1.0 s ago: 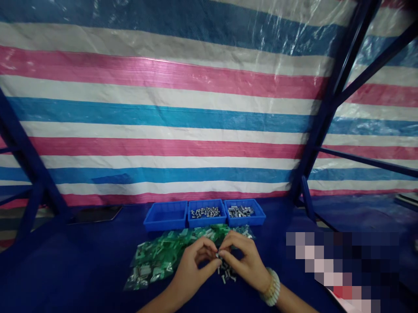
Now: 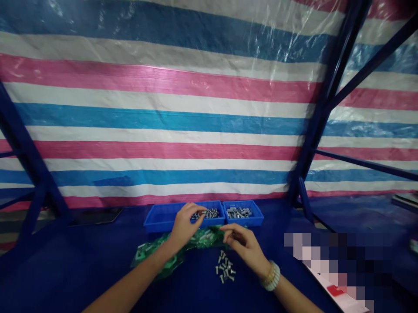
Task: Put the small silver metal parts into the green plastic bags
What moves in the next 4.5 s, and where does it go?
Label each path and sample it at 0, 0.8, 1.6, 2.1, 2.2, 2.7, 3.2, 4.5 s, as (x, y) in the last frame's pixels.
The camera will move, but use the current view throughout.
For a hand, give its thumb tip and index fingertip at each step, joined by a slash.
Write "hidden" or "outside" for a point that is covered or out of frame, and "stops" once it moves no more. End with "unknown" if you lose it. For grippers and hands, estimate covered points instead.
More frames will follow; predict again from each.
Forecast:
left hand: (203, 214)/(207, 212) (217, 275)/(221, 269) (216, 258)/(212, 256) (218, 263)/(216, 260) (217, 262)/(216, 261) (208, 251)/(214, 247) (202, 219)/(210, 207) (214, 281)/(225, 283)
right hand: (226, 239)/(220, 231) (228, 235)/(223, 234) (216, 259)/(212, 256) (217, 257)/(218, 259) (217, 257)/(218, 259) (221, 271)/(207, 252) (226, 239)/(221, 237) (219, 255)/(211, 255)

